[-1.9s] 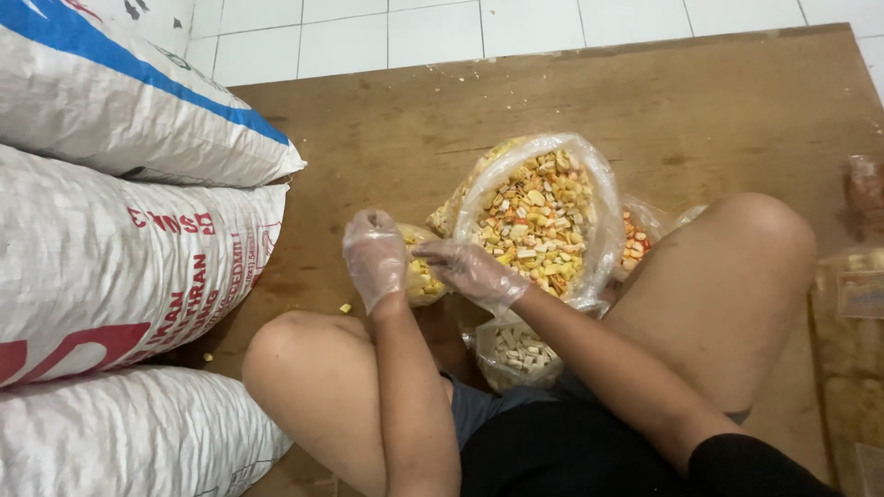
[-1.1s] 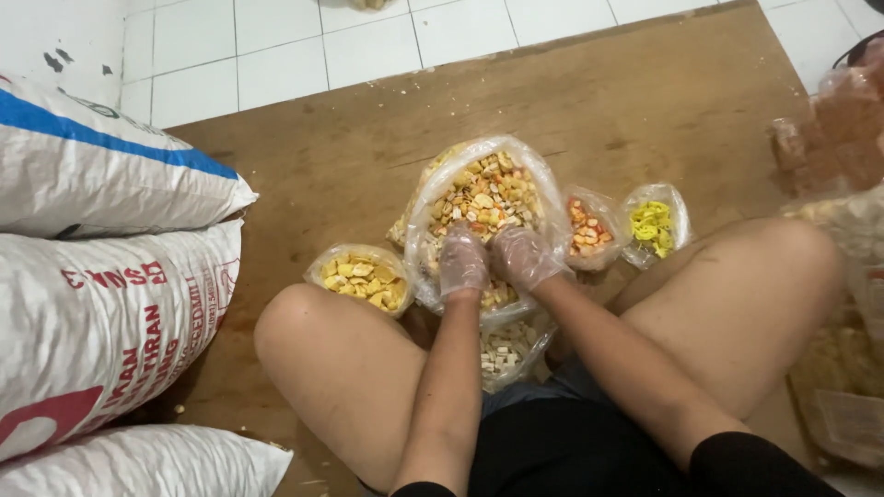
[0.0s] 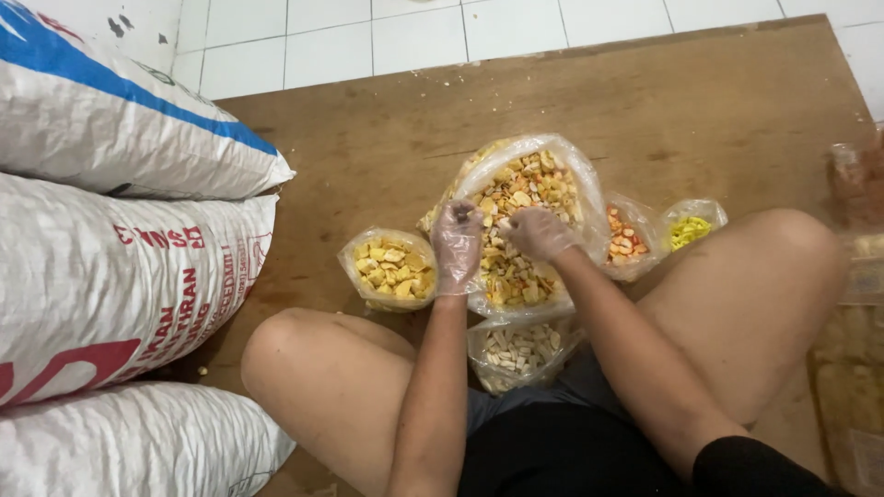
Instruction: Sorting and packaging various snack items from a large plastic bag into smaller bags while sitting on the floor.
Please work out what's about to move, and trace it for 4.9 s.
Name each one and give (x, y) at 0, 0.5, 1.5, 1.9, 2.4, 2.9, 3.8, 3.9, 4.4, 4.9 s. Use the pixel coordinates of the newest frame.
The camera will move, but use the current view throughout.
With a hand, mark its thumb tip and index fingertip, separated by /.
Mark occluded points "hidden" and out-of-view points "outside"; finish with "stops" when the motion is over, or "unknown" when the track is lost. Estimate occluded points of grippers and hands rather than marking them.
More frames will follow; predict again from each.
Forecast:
yellow snack chunk: hidden hidden hidden hidden hidden (519, 201) (516, 206) (500, 215) hidden hidden
left hand: (481, 211)/(474, 205) (402, 224)/(404, 222) (493, 252)/(482, 243) (488, 252)/(481, 248) (490, 256)/(487, 257) (506, 234)/(501, 226) (469, 202)/(472, 203) (456, 213)/(456, 222) (367, 215)/(347, 208) (480, 209)/(480, 210)
right hand: (502, 247)/(512, 244) (498, 240)/(492, 235) (521, 241)/(526, 210) (523, 224)/(503, 196) (528, 221)/(522, 220) (527, 204)/(531, 183) (523, 209)/(524, 185) (510, 218)/(511, 198) (413, 270)/(402, 238) (501, 241)/(503, 225)

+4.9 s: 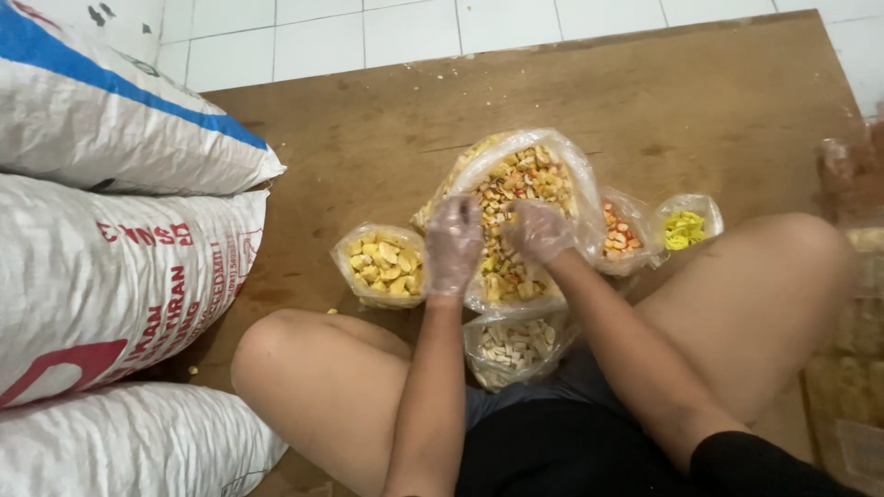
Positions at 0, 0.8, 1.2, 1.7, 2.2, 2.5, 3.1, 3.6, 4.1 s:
left hand: (479, 205)/(478, 206) (510, 222)/(498, 209) (407, 217)/(404, 229) (418, 210)/(420, 217) (502, 217)/(484, 195) (484, 219)/(473, 195) (480, 204)/(471, 182) (492, 223)/(488, 206) (494, 222)/(495, 212)
right hand: (498, 237)/(501, 221) (518, 205)/(520, 198) (438, 247)/(434, 234) (436, 278)/(428, 267) (503, 223)/(499, 198) (493, 202)/(491, 178) (475, 181)/(486, 184) (482, 212)/(494, 215) (522, 236)/(515, 224)

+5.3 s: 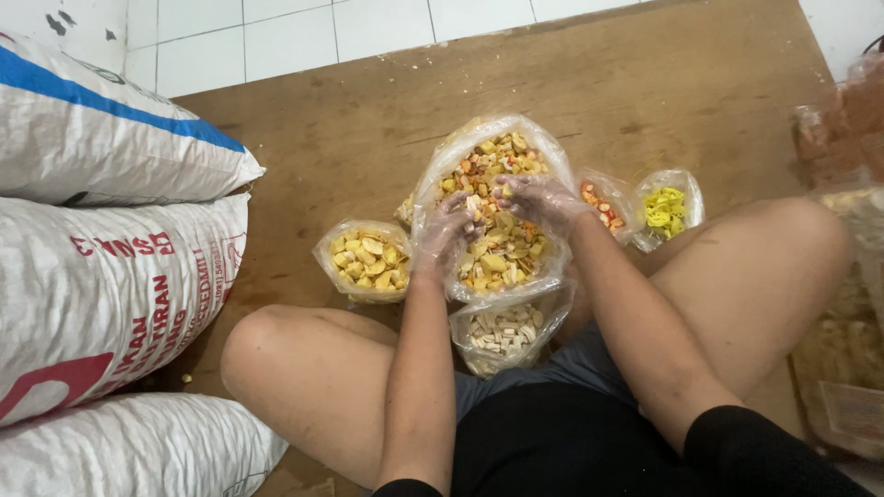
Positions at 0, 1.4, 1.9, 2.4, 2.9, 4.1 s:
left hand: (474, 217)/(466, 194) (472, 206)/(473, 190) (450, 196)/(461, 187) (462, 186)/(473, 208) (577, 310)/(541, 308) (344, 183)/(351, 197)
right hand: (511, 179)/(500, 176) (467, 226)/(472, 221) (482, 192)/(491, 211) (497, 183)/(500, 194) (501, 167)/(515, 185) (424, 243)/(413, 238)

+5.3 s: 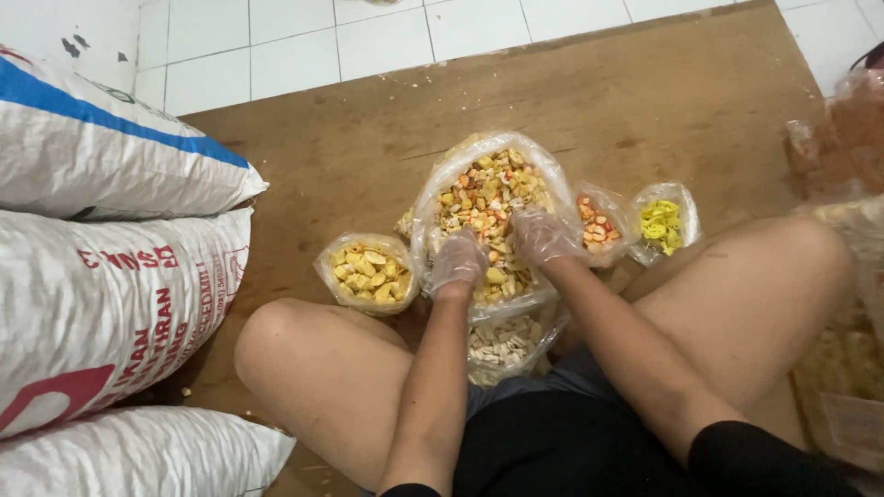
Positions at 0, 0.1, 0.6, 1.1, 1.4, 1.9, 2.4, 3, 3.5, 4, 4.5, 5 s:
small yellow snack piece: hidden hidden hidden hidden (496, 202) (491, 202) (436, 257) hidden hidden hidden hidden hidden
left hand: (492, 256)/(476, 253) (491, 257)/(475, 254) (483, 260)/(481, 263) (477, 228)/(473, 220) (468, 215)/(460, 204) (393, 241)/(391, 238) (349, 216)/(347, 227) (427, 199)/(433, 203) (495, 255)/(497, 250) (474, 220)/(472, 212) (392, 234)/(392, 239) (435, 221)/(435, 224)
right hand: (514, 239)/(511, 241) (521, 236)/(513, 238) (505, 258)/(518, 252) (499, 209)/(493, 202) (503, 202)/(489, 189) (500, 201)/(490, 190) (446, 260)/(434, 246) (508, 223)/(513, 205) (515, 234)/(521, 234) (493, 206)/(494, 190) (473, 229)/(476, 235) (489, 283)/(488, 289)

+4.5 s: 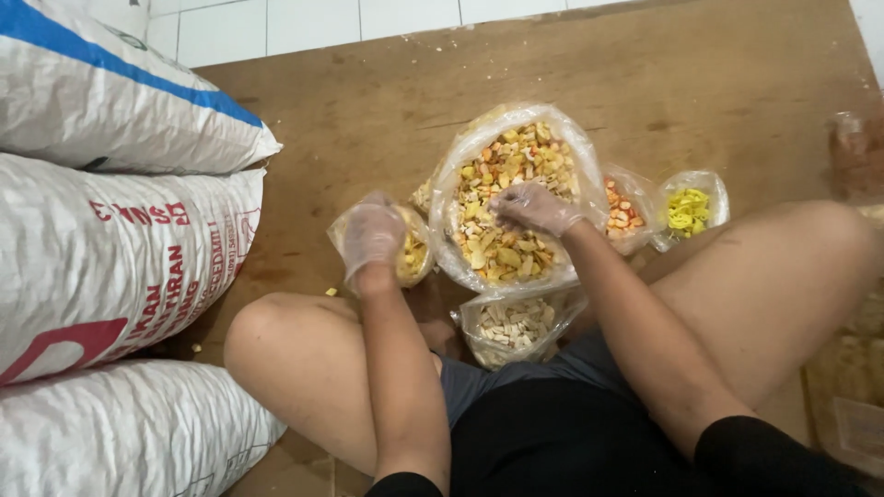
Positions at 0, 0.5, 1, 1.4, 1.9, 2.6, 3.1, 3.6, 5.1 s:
left hand: (408, 210)/(407, 214) (454, 198)/(454, 202) (486, 230)/(481, 209) (479, 227)/(476, 219) (481, 191)/(475, 175) (380, 210)/(371, 212) (428, 173)/(429, 173) (467, 163)/(467, 165) (487, 201)/(484, 200)
right hand: (492, 209)/(494, 215) (506, 267)/(503, 272) (542, 226)/(548, 225) (549, 228)/(554, 228) (513, 178)/(518, 167) (456, 208)/(457, 200) (611, 139)/(618, 133) (651, 158)/(655, 160) (549, 213)/(545, 211)

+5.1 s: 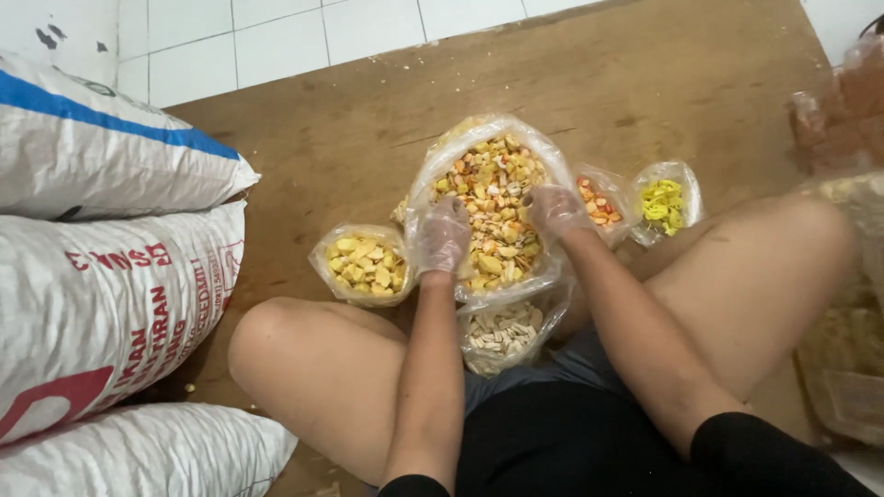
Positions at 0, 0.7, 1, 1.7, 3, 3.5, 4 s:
left hand: (467, 211)/(464, 210) (455, 217)/(453, 212) (459, 209)/(459, 209) (470, 204)/(470, 196) (460, 216)/(463, 211) (438, 210)/(439, 216) (464, 218)/(465, 212)
right hand: (530, 216)/(526, 215) (513, 222)/(513, 231) (508, 226)/(515, 232) (509, 231)/(508, 223) (491, 221)/(492, 219) (495, 210)/(499, 208) (492, 219)/(498, 218)

